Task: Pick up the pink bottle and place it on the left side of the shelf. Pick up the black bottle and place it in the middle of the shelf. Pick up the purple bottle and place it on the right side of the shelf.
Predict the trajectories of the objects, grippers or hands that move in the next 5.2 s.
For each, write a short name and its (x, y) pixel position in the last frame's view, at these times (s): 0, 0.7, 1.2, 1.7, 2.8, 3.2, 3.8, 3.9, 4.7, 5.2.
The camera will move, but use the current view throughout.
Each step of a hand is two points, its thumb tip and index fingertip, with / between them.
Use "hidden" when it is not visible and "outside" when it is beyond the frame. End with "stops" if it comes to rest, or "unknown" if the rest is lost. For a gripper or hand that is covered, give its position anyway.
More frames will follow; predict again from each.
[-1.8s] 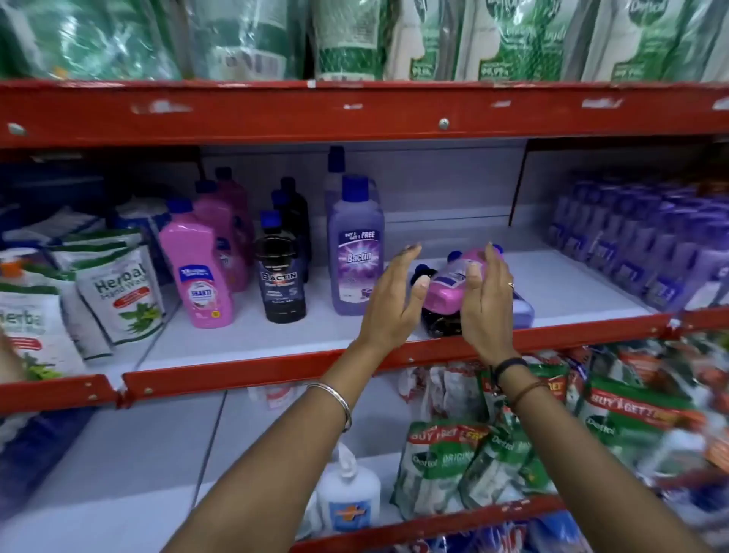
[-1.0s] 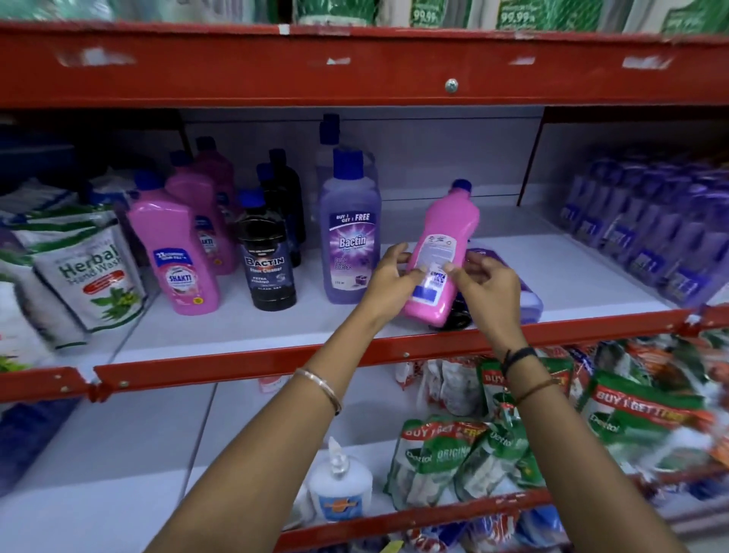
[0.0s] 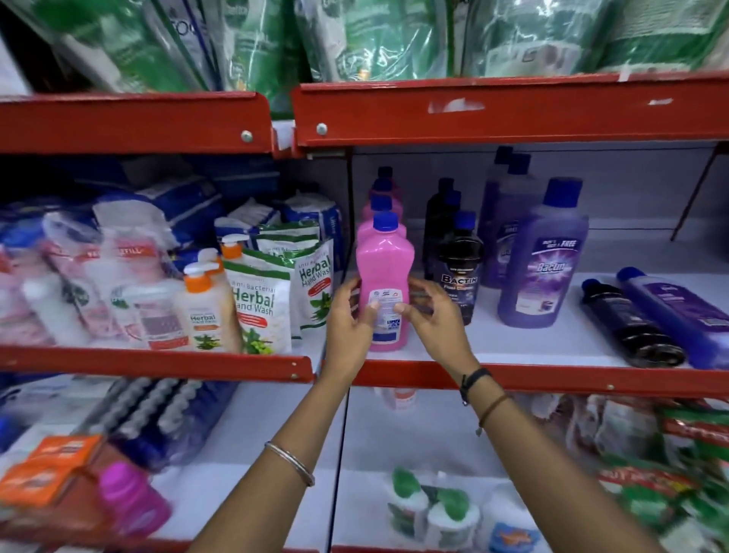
black Bactin bottle with blue cap: (630, 323) (630, 323) (630, 323) (626, 319) (534, 282) (470, 296) (465, 297) (462, 297) (470, 295) (470, 295)
left hand: (374, 298)/(366, 275) (371, 309)/(356, 290) (451, 325)/(447, 308) (622, 320)/(596, 319) (511, 303)/(504, 271) (441, 325)/(449, 291) (457, 325)/(445, 295) (455, 324)/(444, 295) (680, 315)/(632, 306) (705, 326)/(646, 296)
right hand: (395, 304)/(403, 284) (395, 313)/(394, 294) (504, 327)/(502, 308) (652, 316)/(656, 309) (553, 303)/(559, 275) (487, 312)/(495, 289) (483, 314)/(469, 298) (481, 316)/(471, 295) (710, 309)/(713, 307) (713, 304)/(705, 304)

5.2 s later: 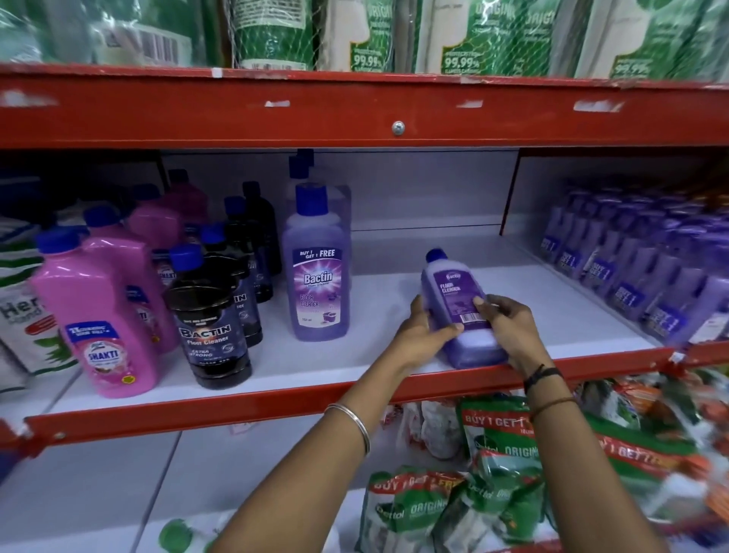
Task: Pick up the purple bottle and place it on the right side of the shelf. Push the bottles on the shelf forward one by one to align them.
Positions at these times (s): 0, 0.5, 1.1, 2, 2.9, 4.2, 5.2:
pink Shakti bottle with blue cap: (93, 317) (93, 317) (93, 317) (93, 317) (93, 317) (93, 317) (63, 337)
purple Bactin bottle with blue cap: (460, 309) (366, 283) (312, 295) (314, 302) stops
left hand: (463, 326)/(429, 297) (368, 333)/(340, 288) (279, 338)/(281, 313) (252, 312)/(281, 297) (168, 359)/(212, 322) (9, 371)/(86, 330) outside/(30, 335)
right hand: (475, 302)/(477, 301) (390, 304)/(402, 273) (341, 315)/(345, 301) (390, 296)/(355, 300) (386, 342)/(361, 320) (200, 385)/(199, 347) (102, 374)/(99, 359)

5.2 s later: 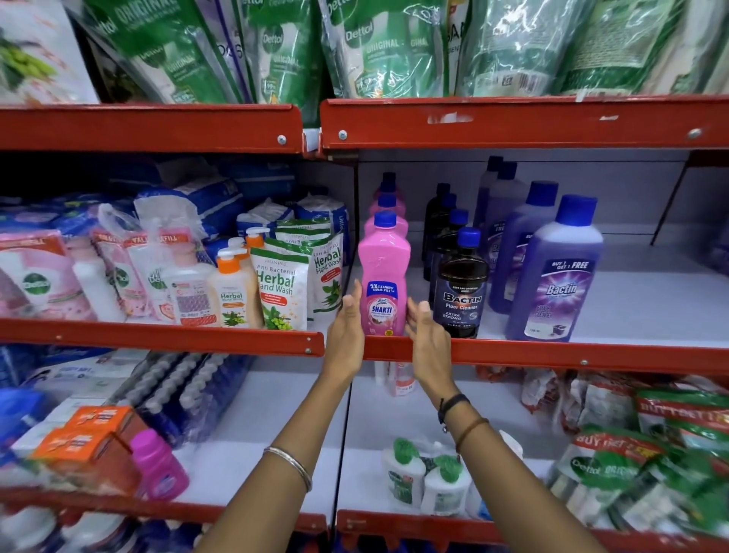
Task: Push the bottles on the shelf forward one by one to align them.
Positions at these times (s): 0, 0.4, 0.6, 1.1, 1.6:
left hand: (354, 291)/(362, 275) (353, 301)/(361, 283) (421, 312)/(429, 292) (438, 300)/(435, 283) (528, 293)/(524, 279)
right hand: (421, 303)/(399, 297) (439, 309)/(422, 296) (512, 315)/(498, 294) (505, 305)/(481, 294) (616, 307)/(585, 290)

